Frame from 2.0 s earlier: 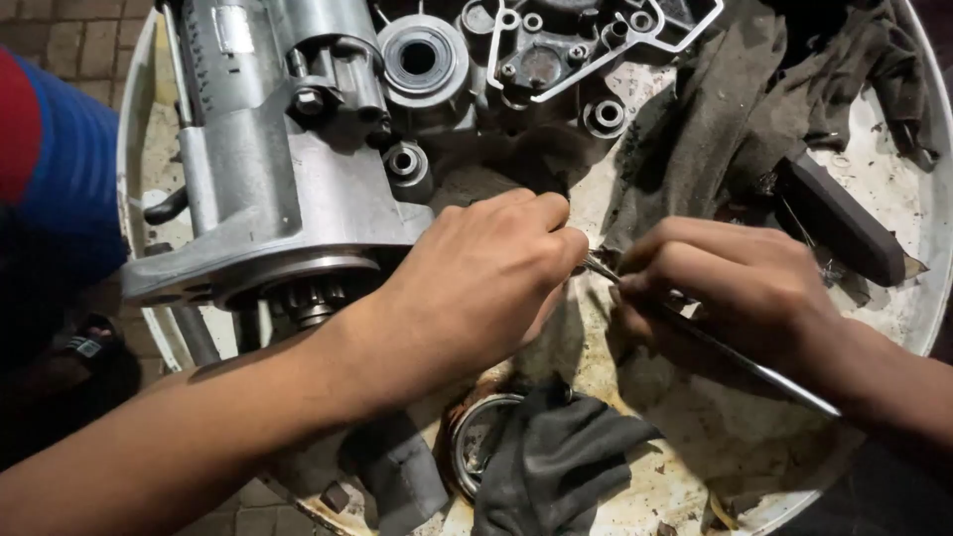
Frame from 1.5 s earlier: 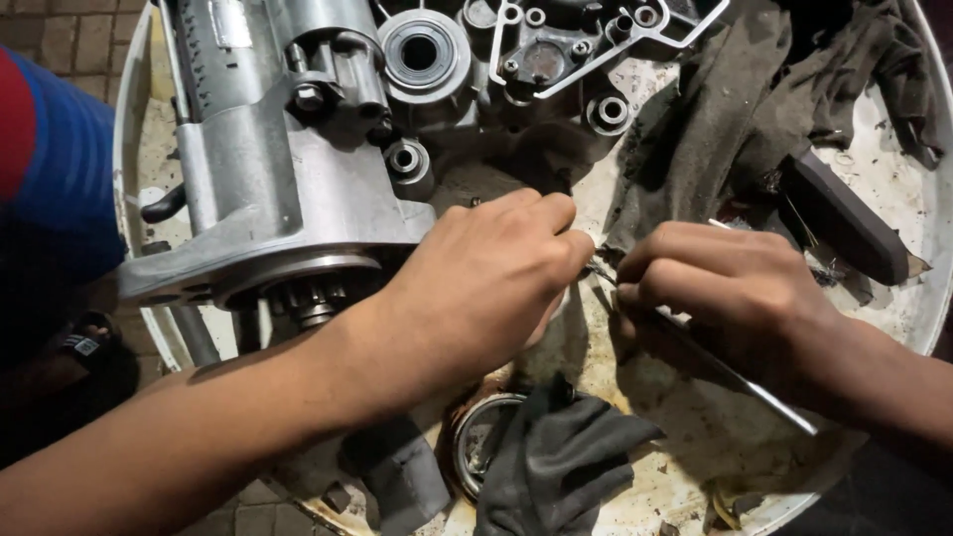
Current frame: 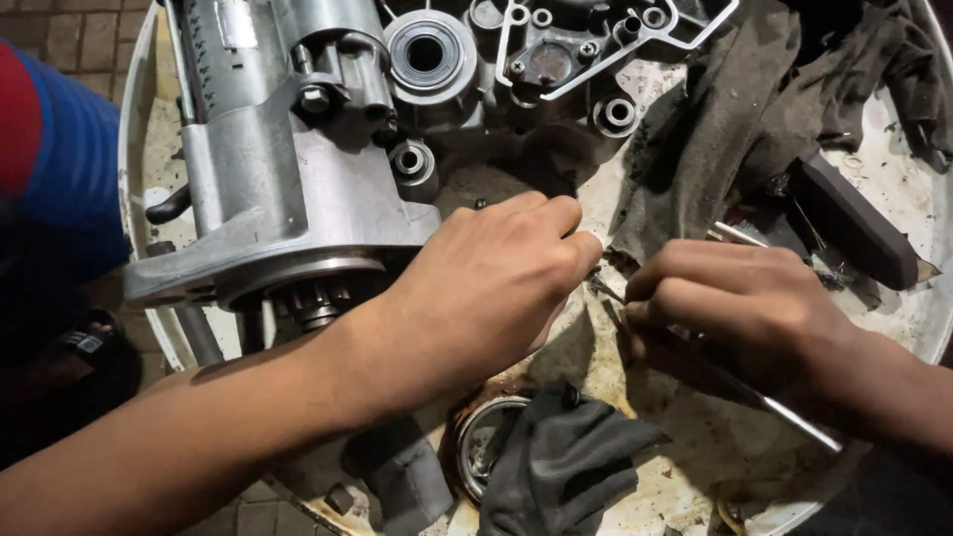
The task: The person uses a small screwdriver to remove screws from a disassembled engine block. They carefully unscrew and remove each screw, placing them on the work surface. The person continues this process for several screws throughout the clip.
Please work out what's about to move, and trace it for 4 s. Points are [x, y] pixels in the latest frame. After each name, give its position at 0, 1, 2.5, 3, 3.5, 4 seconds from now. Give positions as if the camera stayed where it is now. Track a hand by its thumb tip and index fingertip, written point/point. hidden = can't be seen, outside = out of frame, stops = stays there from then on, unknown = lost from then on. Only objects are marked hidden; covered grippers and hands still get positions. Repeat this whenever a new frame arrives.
thin metal screwdriver: [718, 366] [720, 361] [727, 342] [728, 336] [728, 335] [735, 331]
left hand: [549, 264]/[548, 273] [551, 267]/[548, 273] [543, 278]/[561, 271] [559, 277]/[562, 272] [559, 273]/[559, 273] [569, 272]/[559, 277]
right hand: [616, 328]/[650, 324] [620, 322]/[647, 315] [603, 279]/[644, 300] [604, 277]/[643, 295] [602, 277]/[644, 296] [604, 289]/[651, 298]

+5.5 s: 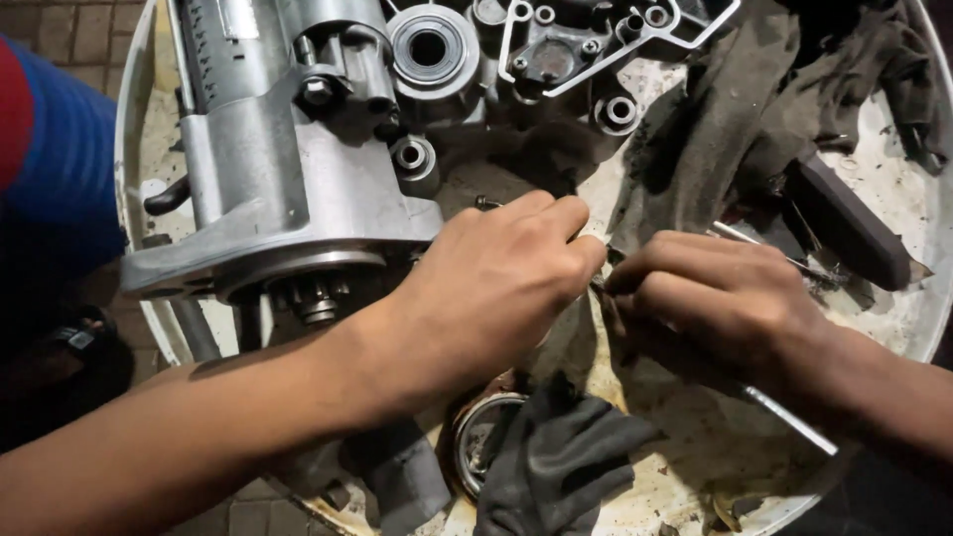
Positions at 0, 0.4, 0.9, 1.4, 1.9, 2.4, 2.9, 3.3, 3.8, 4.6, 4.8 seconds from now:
thin metal screwdriver: [715, 368] [695, 372] [695, 372] [717, 369] [789, 307] [818, 293] [835, 273] [895, 219] [853, 240] [835, 255] [880, 258]
small metal engine part: hidden hidden hidden hidden [594, 271] [624, 280] [665, 292] hidden hidden hidden [627, 230]
large olive-grey rag: [740, 110] [740, 110] [740, 110] [740, 110] [740, 110] [740, 110] [740, 110] [740, 110] [740, 110] [740, 110] [763, 108]
left hand: [552, 263]/[555, 272] [548, 270]/[560, 269] [555, 268]/[557, 268] [564, 267]/[555, 272] [599, 306]/[573, 254] [643, 300]/[613, 294] [658, 306]/[632, 303] [635, 288]/[616, 297] [631, 251]/[608, 268] [620, 226]/[627, 243] [664, 221]/[661, 233]
right hand: [612, 308]/[631, 302] [618, 303]/[627, 296] [618, 308]/[629, 294] [628, 307]/[642, 294] [635, 299]/[669, 302] [667, 298]/[697, 300] [699, 290]/[749, 308] [803, 216]/[874, 233] [739, 238]/[778, 247] [694, 230]/[722, 223] [776, 236]/[814, 212]

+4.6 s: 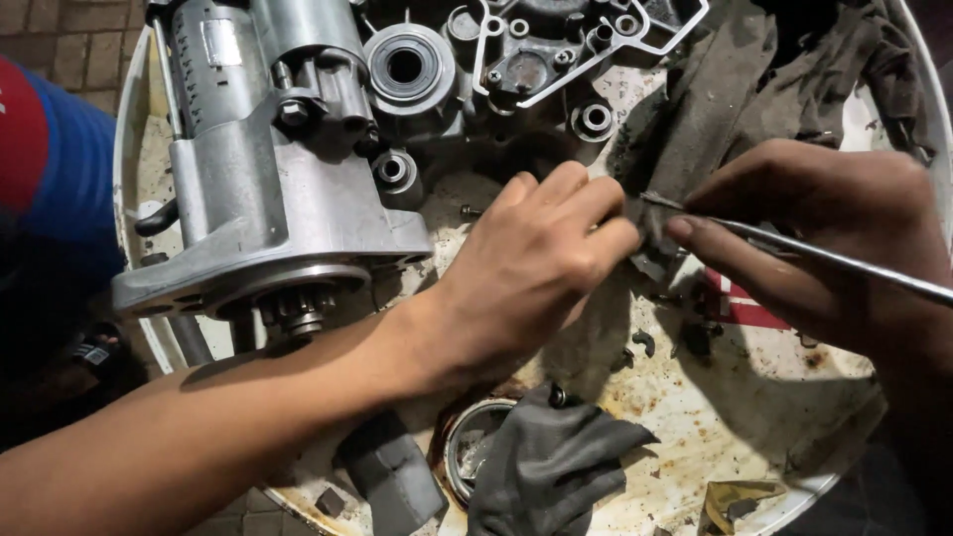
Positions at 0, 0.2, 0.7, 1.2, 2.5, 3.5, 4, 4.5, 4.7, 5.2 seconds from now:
thin metal screwdriver: [804, 250] [843, 252] [819, 333] [838, 293] [827, 262] [841, 246] [878, 226] [868, 245] [860, 254] [847, 265]
small metal engine part: hidden [598, 232] [632, 190] [646, 238] [639, 253] [671, 243] [688, 238] [690, 222] [680, 229] [671, 239]
large olive-grey rag: [722, 112] [728, 108] [733, 103] [735, 94] [724, 105] stops
left hand: [597, 228]/[605, 245] [632, 222]/[630, 234] [641, 212]/[656, 180] [621, 261]/[696, 199] [633, 250]/[645, 247] [665, 244]/[614, 293] [665, 220]/[670, 209] [666, 231]/[689, 200] [668, 234]/[684, 202] [667, 255]/[687, 207]
right hand: [667, 230]/[694, 222] [743, 234]/[777, 209] [711, 342]/[691, 292] [706, 230]/[747, 227] [730, 257]/[785, 269] [725, 239]/[794, 266] [799, 220]/[856, 224] [772, 213]/[829, 217] [756, 221]/[805, 230] [750, 237]/[808, 239]

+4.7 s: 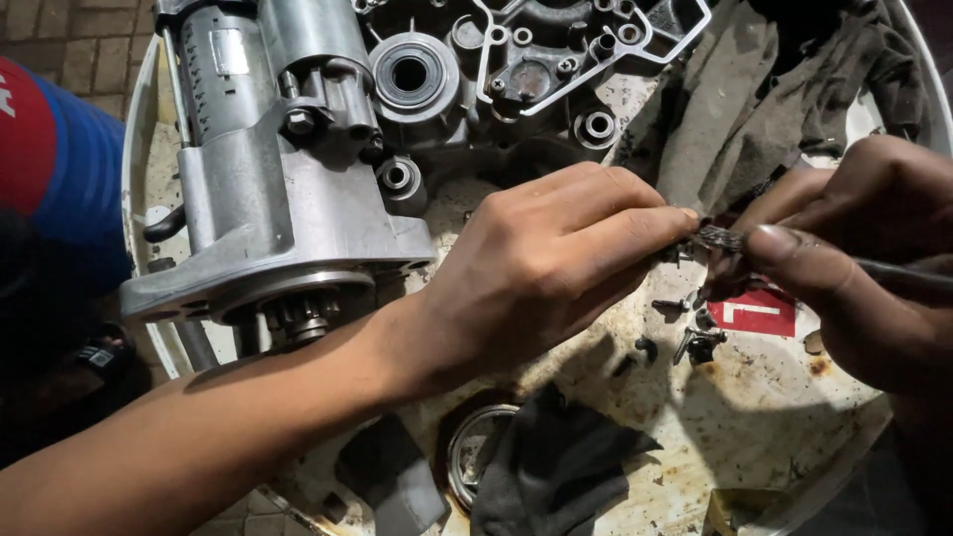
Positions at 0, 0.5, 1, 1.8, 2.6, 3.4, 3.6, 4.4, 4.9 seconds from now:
thin metal screwdriver: [864, 270] [851, 280] [826, 304] [789, 351] [740, 401] [713, 409] [704, 399] stops
small metal engine part: [682, 243] [673, 253] hidden hidden [578, 310] hidden hidden [488, 236] [485, 232]
large olive-grey rag: [730, 118] [730, 118] [730, 118] [719, 124] [694, 130] stops
left hand: [670, 247]/[686, 216] [670, 268]/[690, 221] [661, 274]/[644, 270] [576, 227]/[598, 183] [554, 324]/[540, 302] [562, 309]/[548, 312] [573, 314]/[546, 301] [553, 303]/[542, 302] [543, 301]/[544, 293]
right hand: [759, 235]/[808, 244] [753, 250]/[812, 253] [724, 285]/[780, 296] [646, 303]/[688, 314] [644, 351]/[691, 364] [619, 369]/[672, 371] [620, 359]/[669, 369] [628, 377]/[663, 361] [629, 357]/[665, 357]

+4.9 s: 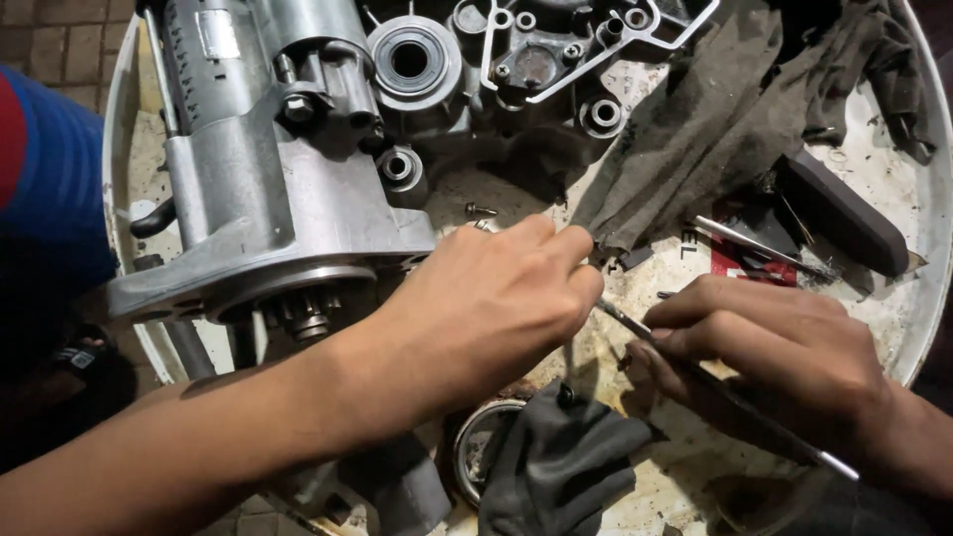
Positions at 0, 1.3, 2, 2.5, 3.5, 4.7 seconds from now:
left hand: [549, 298]/[549, 289] [569, 299]/[551, 299] [573, 303]/[555, 297] [574, 299]/[553, 298] [547, 288]/[559, 289] [546, 285]/[553, 291]
right hand: [642, 354]/[679, 353] [629, 361]/[692, 375] [638, 348]/[690, 360] [638, 359]/[680, 359] [640, 339]/[686, 354] [668, 376]/[675, 368]

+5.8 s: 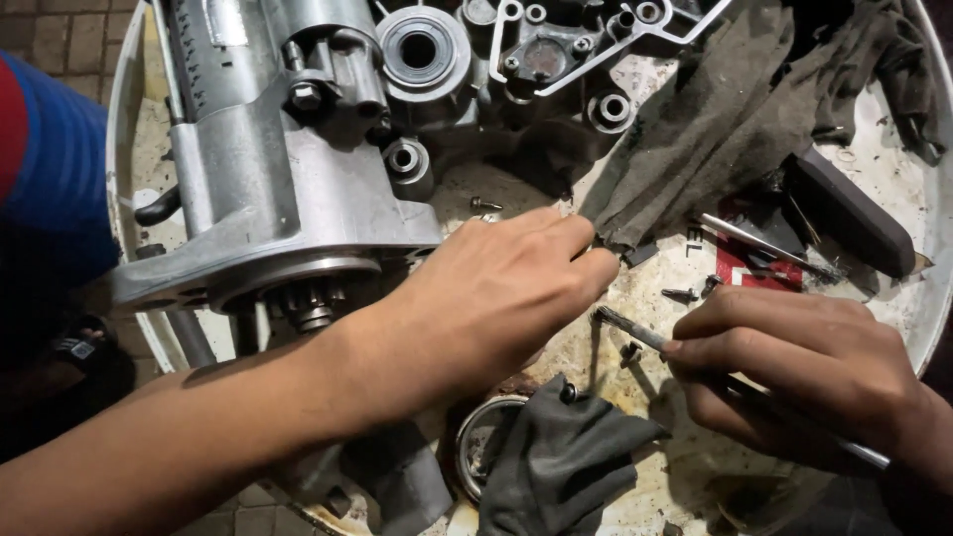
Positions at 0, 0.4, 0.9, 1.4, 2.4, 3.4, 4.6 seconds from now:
thin metal screwdriver: [743, 387] [747, 379] [761, 377] [752, 357] [726, 394] [730, 385] [773, 371]
left hand: [538, 284]/[564, 285] [560, 301]/[550, 295] [567, 285]/[543, 297] [571, 284]/[549, 296] [555, 276]/[554, 292] [561, 296]/[544, 291] [577, 286]/[565, 298]
right hand: [672, 370]/[687, 364] [675, 361]/[683, 351] [681, 367]/[687, 350] [671, 334]/[683, 321] [653, 380]/[691, 372] [654, 370]/[689, 360] [692, 343]/[715, 338]

